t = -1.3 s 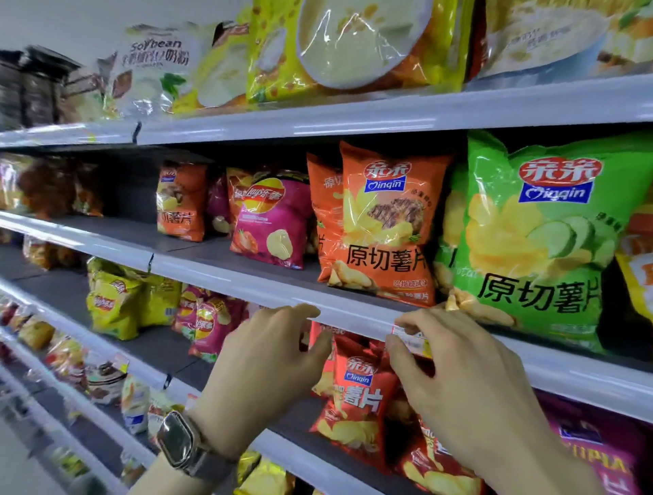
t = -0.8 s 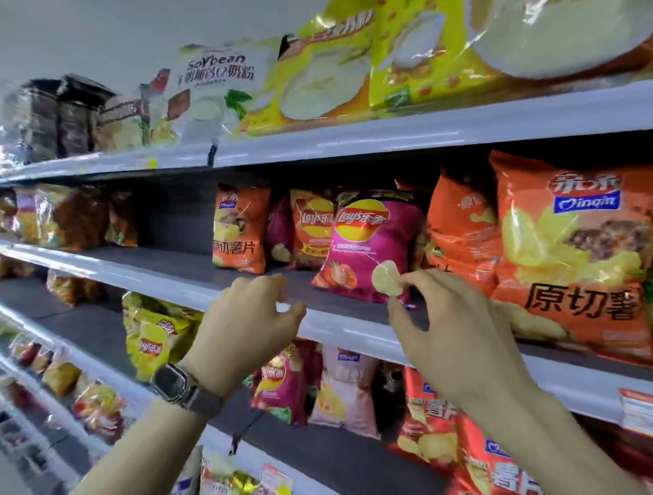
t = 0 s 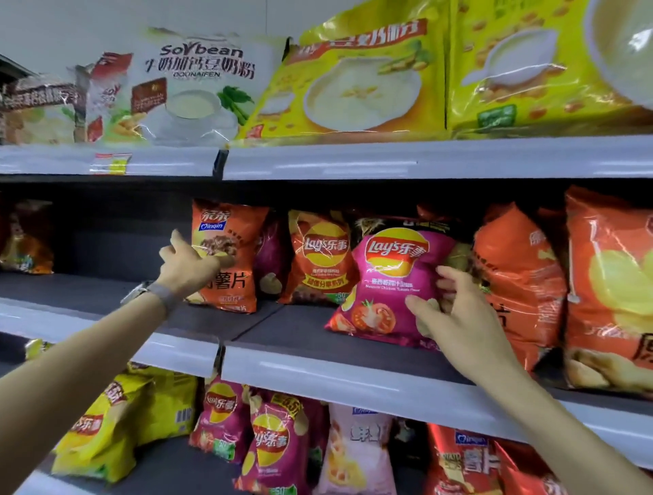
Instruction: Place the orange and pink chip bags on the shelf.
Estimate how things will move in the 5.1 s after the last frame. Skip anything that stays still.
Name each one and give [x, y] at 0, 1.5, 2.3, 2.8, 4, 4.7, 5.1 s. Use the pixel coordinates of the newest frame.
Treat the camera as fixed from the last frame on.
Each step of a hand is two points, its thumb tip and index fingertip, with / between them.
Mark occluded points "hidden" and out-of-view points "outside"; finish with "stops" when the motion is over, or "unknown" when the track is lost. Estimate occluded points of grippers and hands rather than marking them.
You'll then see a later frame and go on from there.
small orange Qinqin chip bag: [225, 255] [111, 257] [213, 284] [386, 256] [436, 273] hidden hidden
pink Lay's chip bag: [393, 283] [224, 259] [218, 258] [218, 258] [218, 258] hidden hidden
left hand: [235, 258]/[173, 235] [131, 248]/[122, 248] [229, 267]/[208, 253] [417, 249]/[343, 238] [434, 319]/[427, 287] outside unknown
right hand: [407, 295]/[436, 266] [212, 272]/[243, 274] [238, 315]/[238, 298] [379, 333]/[405, 274] [485, 351]/[484, 329] outside unknown

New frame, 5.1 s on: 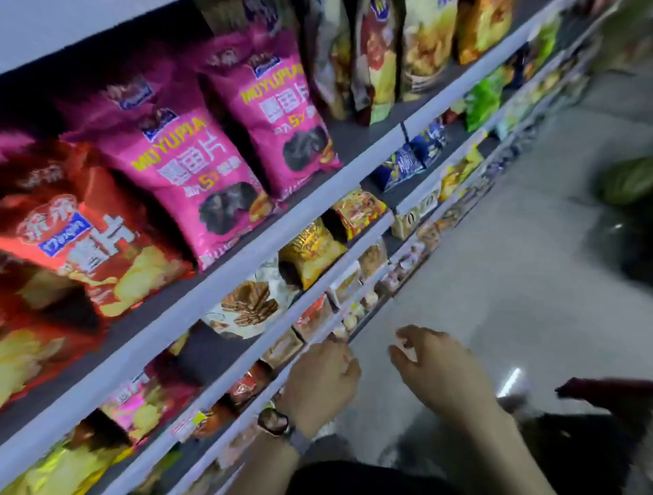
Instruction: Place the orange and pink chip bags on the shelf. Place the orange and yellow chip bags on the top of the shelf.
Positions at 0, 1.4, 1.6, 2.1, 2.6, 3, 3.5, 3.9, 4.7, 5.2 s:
left hand: [351, 357]/[339, 375] [606, 169]/[594, 171] [605, 150]/[592, 157] [649, 87]/[637, 95] outside outside/[643, 46] outside outside outside unknown
right hand: [390, 343]/[395, 329] [641, 171]/[639, 177] [644, 147]/[642, 153] outside outside outside outside outside outside outside

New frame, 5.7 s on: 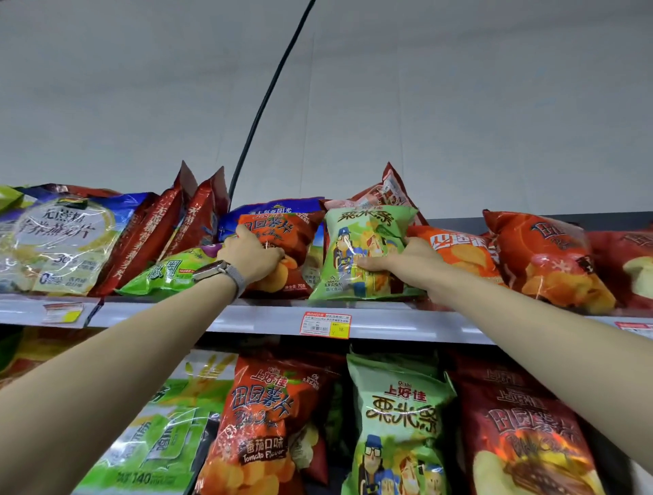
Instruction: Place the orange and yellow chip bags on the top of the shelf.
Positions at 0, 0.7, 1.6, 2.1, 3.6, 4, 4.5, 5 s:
red-orange tomato chip bag: [278, 251] [237, 159] [371, 238] [362, 261] [334, 258] stops
light green corn stick bag: [365, 253] [272, 261] stops
orange chip bag with white lettering: [459, 259] [459, 259] [459, 259] [459, 259] [462, 266] [479, 223] [401, 160] [435, 172]
red-orange tomato chip bag: [549, 260] [549, 260] [549, 260] [549, 260] [593, 186] outside [507, 240] [457, 270]
left hand: [283, 248]/[245, 236] [234, 151]/[199, 149] [382, 227]/[357, 201] [382, 255]/[350, 227] [491, 262]/[435, 260] [502, 222]/[450, 212] [421, 164]/[375, 152] [459, 177]/[391, 156]
right hand: [350, 260]/[382, 254] [256, 262]/[306, 255] [396, 285]/[403, 261] [413, 283]/[414, 289] [611, 183]/[614, 187] outside [508, 235]/[548, 225] [450, 256]/[458, 273]

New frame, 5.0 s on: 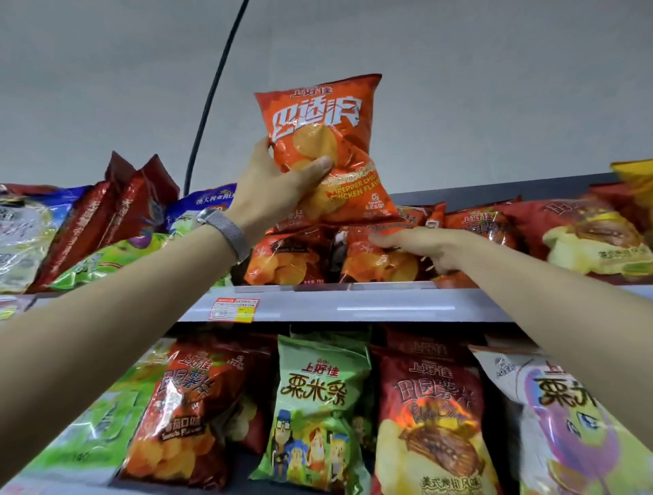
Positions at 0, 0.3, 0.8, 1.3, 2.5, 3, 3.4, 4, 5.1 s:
orange chip bag with white lettering: [326, 151] [412, 149] [475, 222] [467, 240] [507, 244] stops
yellow honey butter chip bag: [638, 194] [638, 194] [638, 194] [638, 194] [638, 194] outside outside outside [570, 233]
dark red and cream rib chip bag: [582, 238] [582, 238] [582, 238] [582, 238] [582, 238] [577, 222] [574, 210] [569, 192] outside
left hand: [337, 156]/[290, 137] [416, 152]/[364, 138] [507, 211]/[444, 209] [486, 229]/[444, 243] [599, 242]/[562, 254] unknown
right hand: [363, 235]/[384, 251] [453, 234]/[467, 234] [517, 271]/[531, 273] [501, 264]/[510, 263] outside outside outside outside outside

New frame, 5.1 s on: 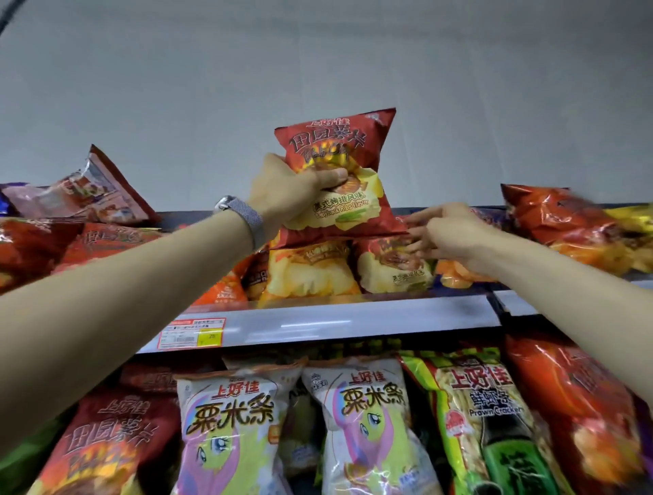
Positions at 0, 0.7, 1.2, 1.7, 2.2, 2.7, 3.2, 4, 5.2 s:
dark red and cream rib chip bag: [335, 179] [394, 246] [390, 236] stops
red-orange tomato chip bag: [563, 227] [563, 227] [563, 227] [563, 227] [563, 227] [567, 233] [565, 208] [624, 123] [586, 243]
dark blue barbecue chip bag: hidden hidden hidden hidden outside [616, 245] [629, 235] [560, 248] [549, 227]
left hand: [354, 170]/[319, 178] [413, 239]/[358, 236] [397, 243]/[380, 233] [472, 277]/[431, 301] [608, 243]/[566, 243] [636, 218]/[529, 226] [629, 200]/[532, 200] outside/[577, 117] [633, 233]/[564, 242]
right hand: [432, 242]/[409, 231] [433, 270]/[433, 258] [450, 283]/[452, 270] [572, 295]/[580, 300] outside [627, 252]/[651, 228] [632, 249]/outside [574, 252]/[605, 213] outside/[647, 263]

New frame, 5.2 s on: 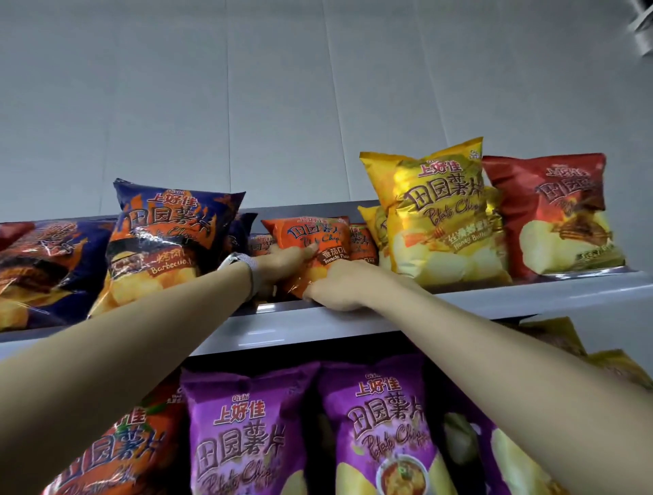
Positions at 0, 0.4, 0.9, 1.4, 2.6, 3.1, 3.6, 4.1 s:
yellow honey butter chip bag: [439, 216] [439, 216] [439, 216] [439, 216] [360, 67] [549, 99] [558, 185] [543, 214]
dark red and cream rib chip bag: [556, 214] [556, 214] [556, 214] [556, 214] [475, 214] [479, 226] stops
left hand: [326, 243]/[297, 252] [304, 269]/[295, 264] [301, 245]/[292, 235] [411, 249]/[375, 233] [414, 69]/[375, 86] [596, 113]/[554, 121] [624, 183]/[528, 179] [597, 199]/[523, 220]
right hand: [302, 289]/[326, 282] [305, 290]/[327, 285] [302, 266]/[323, 265] [503, 221]/[490, 222] [454, 246]/[480, 209] [554, 228]/[539, 223] [612, 214]/[603, 210] [608, 238]/[597, 231]

